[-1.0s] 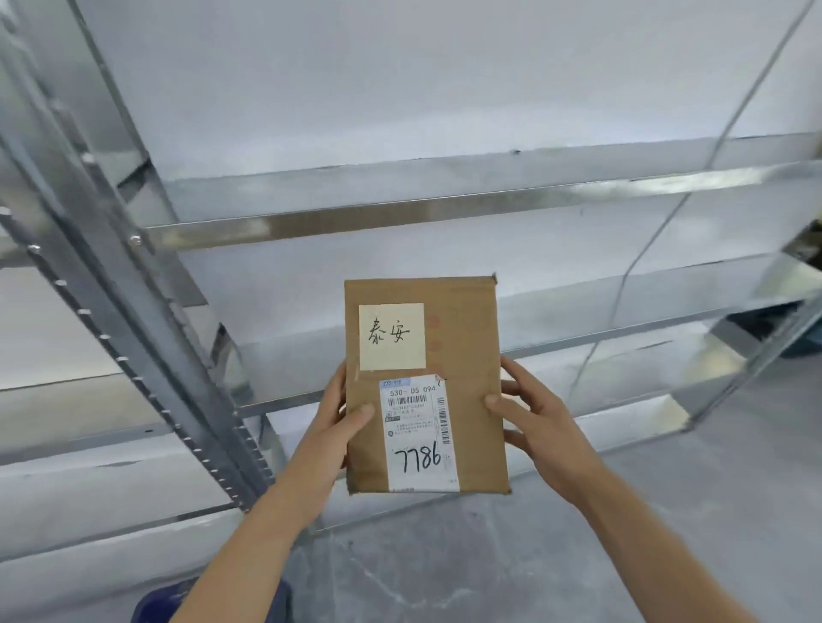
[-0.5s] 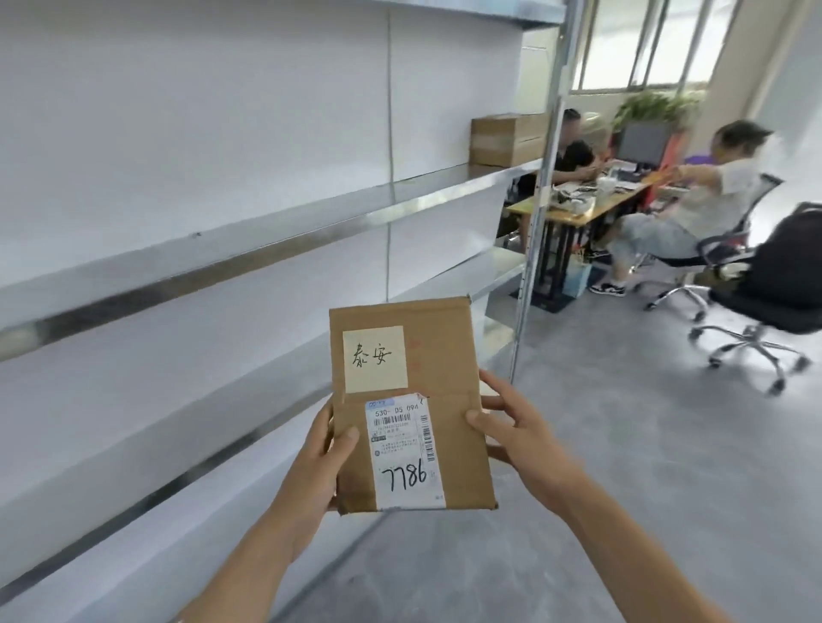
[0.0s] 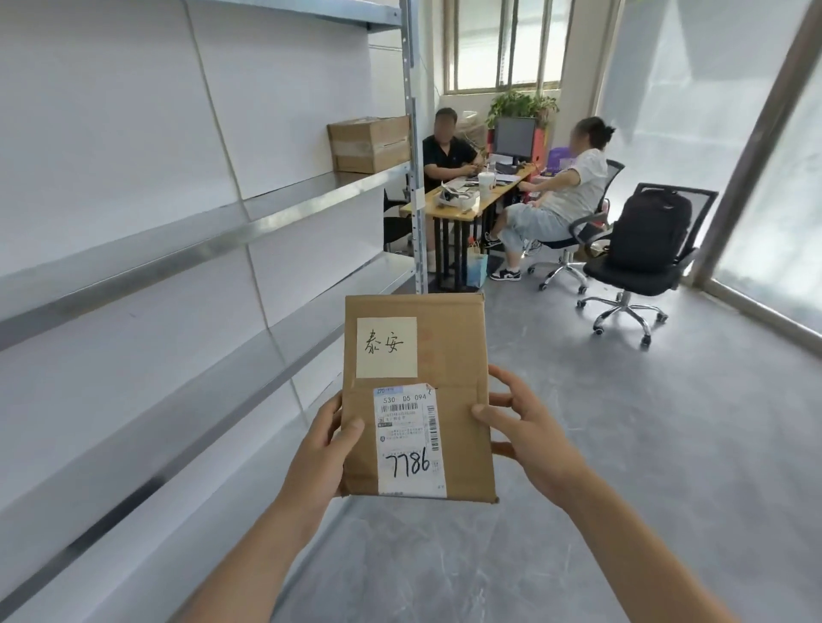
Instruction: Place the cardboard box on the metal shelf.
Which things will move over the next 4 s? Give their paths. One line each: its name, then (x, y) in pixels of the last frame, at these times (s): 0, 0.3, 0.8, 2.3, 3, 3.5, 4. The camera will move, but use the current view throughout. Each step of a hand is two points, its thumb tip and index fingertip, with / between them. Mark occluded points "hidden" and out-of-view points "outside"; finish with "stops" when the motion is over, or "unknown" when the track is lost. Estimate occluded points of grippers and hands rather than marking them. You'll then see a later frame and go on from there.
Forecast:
small cardboard box with yellow note and shipping label: (417, 397) (447, 337) (442, 281) (419, 236) (395, 238) (391, 244) (387, 241)
left hand: (357, 419)/(357, 391) (396, 354)/(398, 335) (405, 287)/(407, 275) (392, 243)/(392, 237) (368, 248)/(364, 241) (368, 245)/(357, 249) (362, 243)/(353, 248)
right hand: (473, 406)/(477, 368) (492, 346)/(499, 317) (475, 279)/(480, 267) (442, 220)/(442, 209) (416, 229)/(419, 227) (410, 235)/(417, 237) (404, 234)/(411, 238)

